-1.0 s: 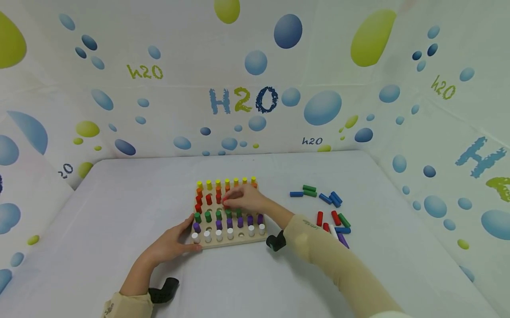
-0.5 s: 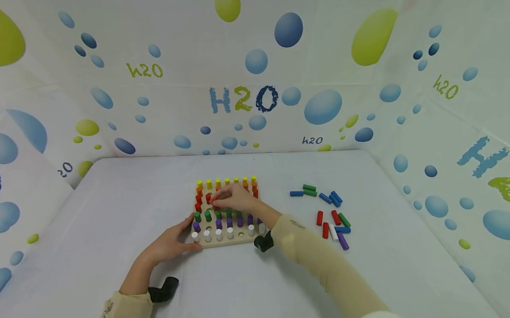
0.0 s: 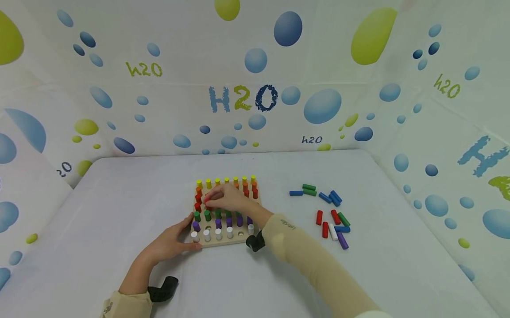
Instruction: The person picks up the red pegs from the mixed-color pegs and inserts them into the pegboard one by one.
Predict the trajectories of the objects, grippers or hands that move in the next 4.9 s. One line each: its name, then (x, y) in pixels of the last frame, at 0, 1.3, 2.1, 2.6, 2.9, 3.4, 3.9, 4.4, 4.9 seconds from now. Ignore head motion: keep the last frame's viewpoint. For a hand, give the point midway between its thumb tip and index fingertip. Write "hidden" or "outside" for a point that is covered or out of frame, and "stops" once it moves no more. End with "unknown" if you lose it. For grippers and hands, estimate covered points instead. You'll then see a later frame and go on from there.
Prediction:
right hand: (198, 203) (203, 204) (220, 202) (236, 199) (248, 200) (272, 201) (287, 207) (306, 221) (310, 226)

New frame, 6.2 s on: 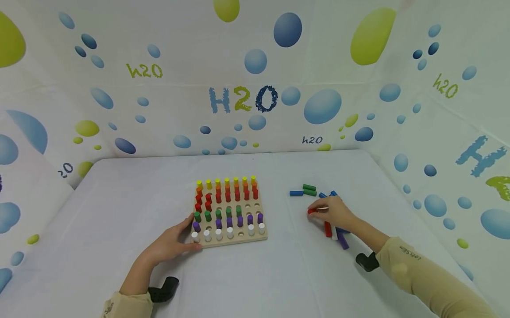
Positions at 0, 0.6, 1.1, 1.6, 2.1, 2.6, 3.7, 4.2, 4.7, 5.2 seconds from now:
red wooden peg: (312, 211) (306, 207) (295, 205) (280, 203) (265, 201) (251, 199) (230, 205) (220, 207) stops
right hand: (304, 214) (299, 206) (290, 201) (274, 199) (259, 196) (245, 196) (221, 204) (212, 206) (212, 207) (216, 207)

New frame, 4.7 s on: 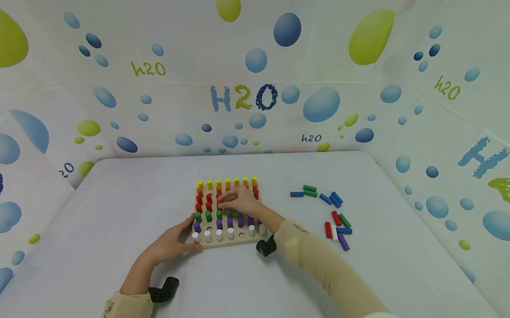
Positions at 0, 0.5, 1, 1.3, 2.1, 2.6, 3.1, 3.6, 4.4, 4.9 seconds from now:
right hand: (212, 204) (216, 204) (229, 200) (239, 198) (273, 198) (293, 204) (313, 213) (321, 234) (321, 237) (318, 233)

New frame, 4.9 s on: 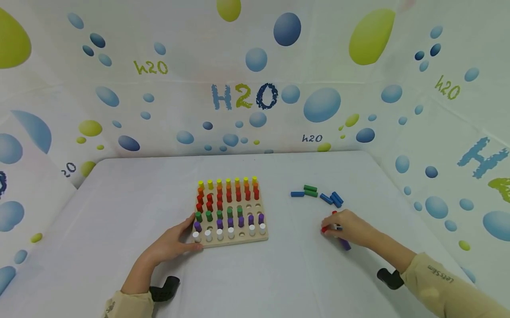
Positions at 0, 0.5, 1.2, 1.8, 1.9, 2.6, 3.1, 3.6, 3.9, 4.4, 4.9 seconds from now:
red wooden peg: (325, 229) (324, 222) (316, 216) (306, 211) (303, 210) (285, 203) (267, 201) (250, 200) (241, 199) (231, 202) (230, 204)
right hand: (318, 232) (317, 224) (311, 216) (302, 209) (300, 208) (280, 200) (262, 198) (245, 196) (237, 196) (226, 200) (223, 202)

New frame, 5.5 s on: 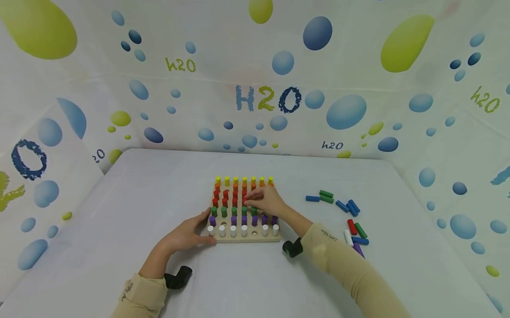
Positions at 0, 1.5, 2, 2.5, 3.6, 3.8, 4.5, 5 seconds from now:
right hand: (239, 201) (291, 202) (315, 206) (337, 212) (346, 230) stops

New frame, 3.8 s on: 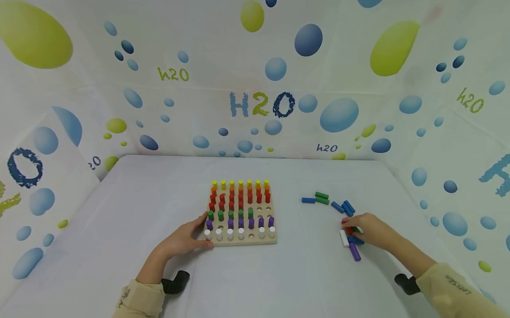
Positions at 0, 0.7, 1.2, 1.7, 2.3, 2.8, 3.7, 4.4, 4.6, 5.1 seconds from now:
red wooden peg: (348, 229) (348, 229) (346, 226) (343, 215) (322, 211) (300, 208) (272, 203) (255, 203) (251, 203) (250, 204)
right hand: (341, 232) (341, 231) (339, 230) (337, 217) (317, 209) (294, 206) (266, 199) (249, 199) (246, 200) (243, 203)

